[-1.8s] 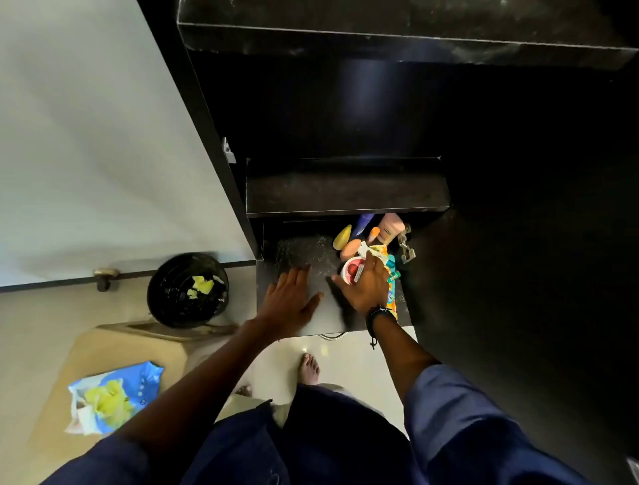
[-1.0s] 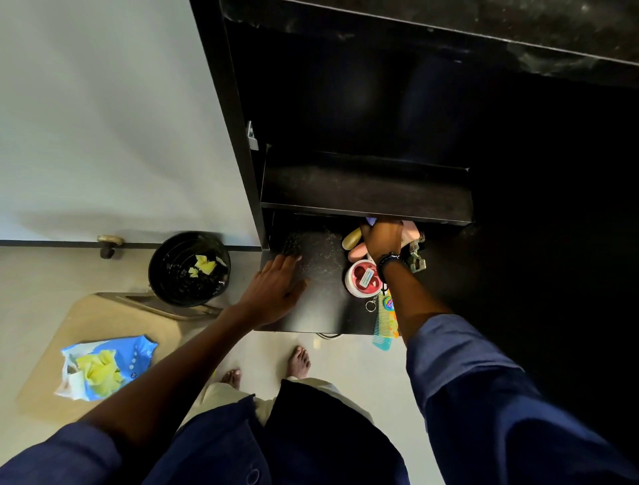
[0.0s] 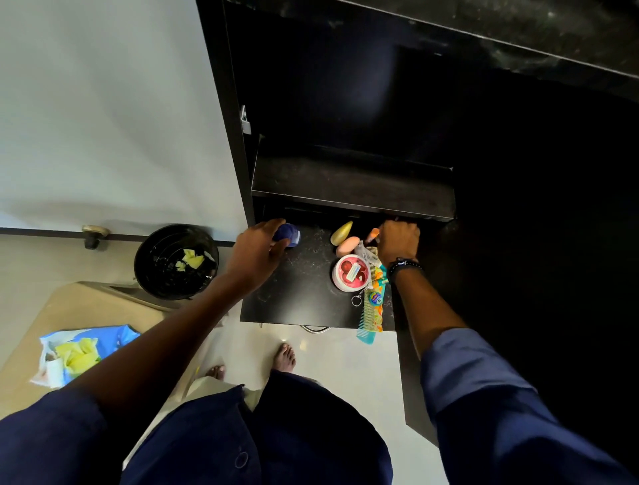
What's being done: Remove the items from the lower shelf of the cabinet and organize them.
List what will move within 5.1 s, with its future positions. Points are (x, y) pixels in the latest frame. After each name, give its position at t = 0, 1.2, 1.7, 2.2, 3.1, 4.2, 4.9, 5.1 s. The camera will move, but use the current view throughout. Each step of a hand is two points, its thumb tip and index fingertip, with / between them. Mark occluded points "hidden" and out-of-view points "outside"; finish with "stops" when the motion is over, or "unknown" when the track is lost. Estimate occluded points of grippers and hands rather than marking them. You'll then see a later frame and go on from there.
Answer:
blue bottle: (288, 235) (267, 239) (277, 226) (277, 226) (275, 220) stops
white jar with red lid: (350, 273) hidden hidden hidden (326, 274) (266, 260) stops
yellow bottle: (341, 233) (341, 233) (341, 233) (341, 233) (341, 233) (338, 233) (288, 225) (287, 225)
left hand: (287, 240)/(283, 219) (269, 242)/(265, 229) (273, 229)/(274, 226) (274, 228)/(273, 224) (260, 266)/(264, 231) (276, 275)/(282, 239) (266, 276)/(263, 242) (267, 276)/(263, 243)
right hand: (383, 238)/(386, 234) (280, 209)/(277, 202) (320, 239)/(322, 224) (331, 268)/(335, 245) (310, 289)/(335, 255) (335, 233)/(342, 228) (290, 233)/(291, 224) (289, 233)/(290, 221)

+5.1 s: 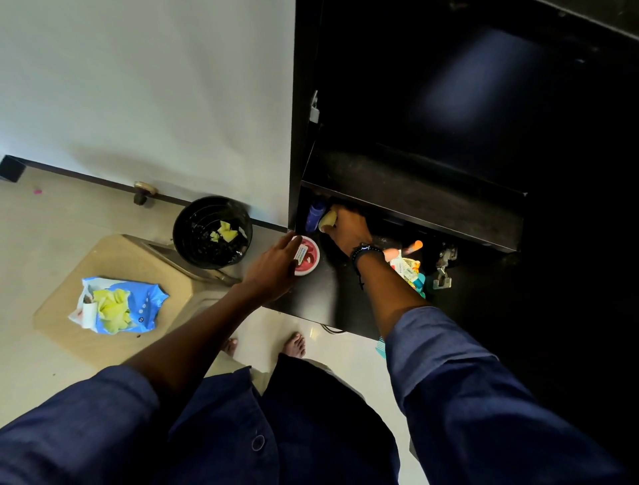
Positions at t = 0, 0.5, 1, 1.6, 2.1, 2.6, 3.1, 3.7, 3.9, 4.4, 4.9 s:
peach bottle: (391, 254) (380, 257) (335, 236) (321, 234) stops
small blue-green balm jar: (403, 316) (403, 316) hidden hidden (404, 315) (405, 314) (353, 250) (338, 232) stops
slim orange-capped tube: (413, 247) (413, 247) (413, 247) (413, 247) (413, 247) (413, 247) (413, 247) (413, 247) (414, 246) (358, 216) (341, 210)
left hand: (297, 269)/(300, 234) (308, 269)/(312, 238) (301, 270)/(305, 241) (302, 265)/(303, 245) (319, 295)/(321, 280) (319, 304)/(321, 289) (299, 289)/(301, 261) (298, 280)/(297, 251) (309, 281)/(308, 253) (300, 275)/(298, 248) (299, 274)/(296, 245)
right hand: (327, 229)/(331, 217) (377, 268)/(385, 241) (342, 238)/(338, 235) (351, 259)/(359, 243) (392, 322)/(417, 309) (395, 316)/(410, 309) (342, 255)/(355, 248) (377, 241)/(386, 234) (409, 252)/(415, 248) (361, 219)/(361, 222) (343, 212)/(349, 213)

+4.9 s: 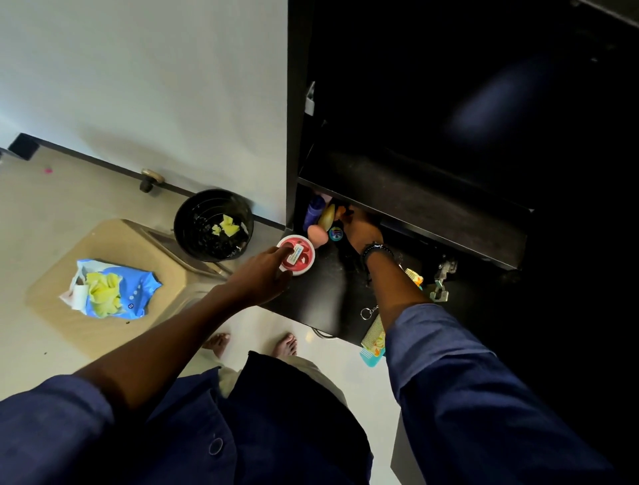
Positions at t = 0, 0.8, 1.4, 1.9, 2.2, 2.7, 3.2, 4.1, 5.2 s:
white tube with red label: hidden (383, 273) (328, 261) (318, 270) stops
white tube with teal cap: (405, 282) (405, 282) (405, 282) (405, 282) (395, 281) (322, 270) (328, 273) stops
keychain with green charm: (370, 311) (370, 311) (370, 311) (370, 311) (370, 311) (370, 311) (381, 314) (337, 251) (323, 250)
floral yellow and teal combs: (378, 335) (378, 335) (378, 335) (378, 335) (378, 335) (378, 335) (378, 335) (378, 335) (395, 316)
left hand: (291, 273)/(291, 244) (308, 292)/(316, 268) (294, 294)/(300, 269) (297, 298)/(303, 272) (298, 302)/(306, 275) (293, 295)/(299, 269) (303, 306)/(312, 278) (283, 305)/(289, 279) (308, 318)/(315, 294)
right hand: (343, 215)/(349, 216) (380, 292)/(394, 285) (314, 281)/(327, 281) (378, 283)/(389, 281) (404, 293)/(407, 281) (309, 273)/(319, 279) (380, 306)/(396, 292) (333, 254)/(336, 250) (367, 324)/(396, 332)

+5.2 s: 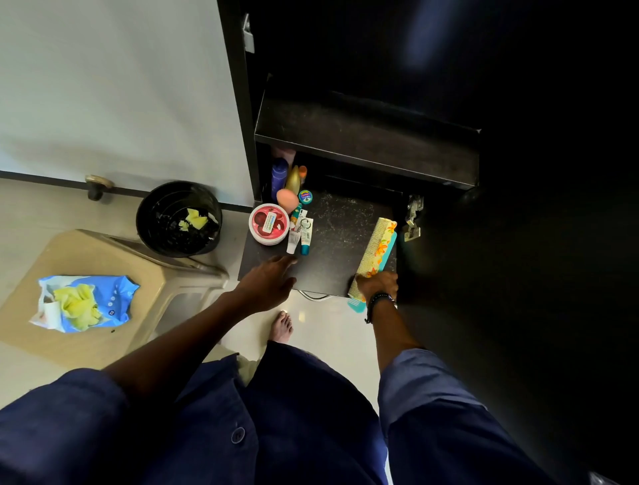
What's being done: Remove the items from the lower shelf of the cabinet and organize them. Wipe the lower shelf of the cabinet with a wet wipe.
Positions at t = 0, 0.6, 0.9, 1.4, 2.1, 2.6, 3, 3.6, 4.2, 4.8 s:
floral yellow and teal combs: (375, 256) (297, 258) (282, 271) (273, 263) stops
yellow wet wipe: hidden hidden hidden hidden hidden hidden (69, 304) (50, 313) (54, 316) (168, 290)
left hand: (295, 278)/(297, 255) (268, 284)/(265, 272) (242, 283)/(248, 273) (240, 268)/(224, 244) (149, 288)/(131, 274) (58, 335)/(49, 320) (53, 344)/(58, 318) (55, 339)/(50, 322) (36, 321)/(51, 310) (158, 292)/(148, 277)
right hand: (352, 275)/(380, 278) (275, 274)/(278, 269) (312, 264)/(317, 266) (311, 269)/(312, 271) (187, 271)/(194, 260) (92, 317)/(84, 298) (83, 325)/(77, 298) (43, 309)/(59, 301) (58, 305)/(54, 294) (190, 295)/(166, 269)

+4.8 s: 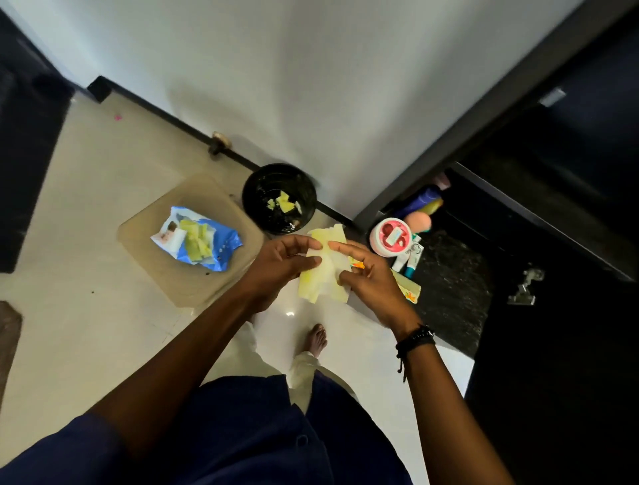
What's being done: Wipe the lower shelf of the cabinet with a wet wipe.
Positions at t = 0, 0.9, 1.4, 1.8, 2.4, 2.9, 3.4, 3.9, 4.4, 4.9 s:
yellow wet wipe: (326, 264) (429, 297) (480, 295) (458, 312) (491, 258) (467, 287) (463, 297) (493, 283) (482, 326) (475, 251)
left hand: (318, 262)/(319, 247) (421, 285)/(415, 275) (454, 291)/(468, 254) (476, 256)/(536, 220) (459, 242)/(534, 209) (458, 241)/(534, 209) (457, 240)/(535, 209) (456, 242)/(532, 208) (459, 245)/(532, 210) (463, 247)/(536, 210)
right hand: (339, 276)/(329, 245) (430, 294)/(434, 286) (486, 304)/(489, 298) (438, 321)/(440, 315) (465, 270)/(480, 256) (446, 289)/(454, 281) (427, 301)/(448, 291) (455, 285)/(485, 282) (451, 323)/(465, 326) (448, 260)/(461, 246)

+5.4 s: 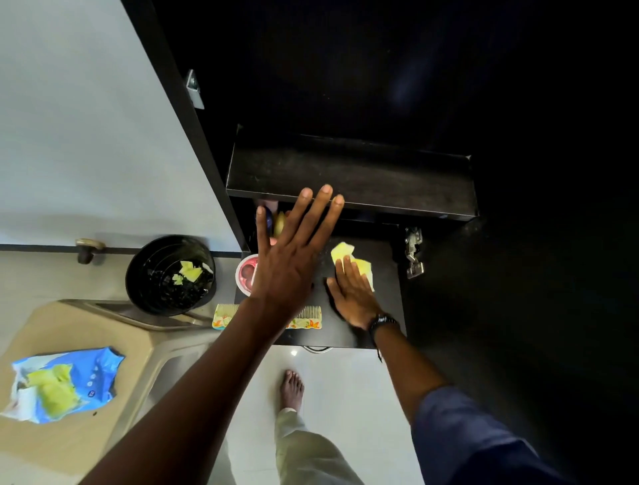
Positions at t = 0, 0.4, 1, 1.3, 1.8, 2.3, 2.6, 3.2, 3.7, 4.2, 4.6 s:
yellow wet wipe: (351, 264) (347, 260) (373, 241) (372, 286) (345, 254) (389, 267) (346, 308) (342, 313) (345, 297) (364, 300) (361, 328)
right hand: (330, 278)/(339, 257) (323, 276)/(335, 258) (341, 248)/(360, 235) (350, 302)/(366, 281) (326, 269)/(333, 249) (360, 279)/(376, 264) (327, 336)/(331, 307) (323, 342)/(330, 311) (324, 324)/(331, 295) (341, 320)/(354, 294) (344, 366)/(350, 334)

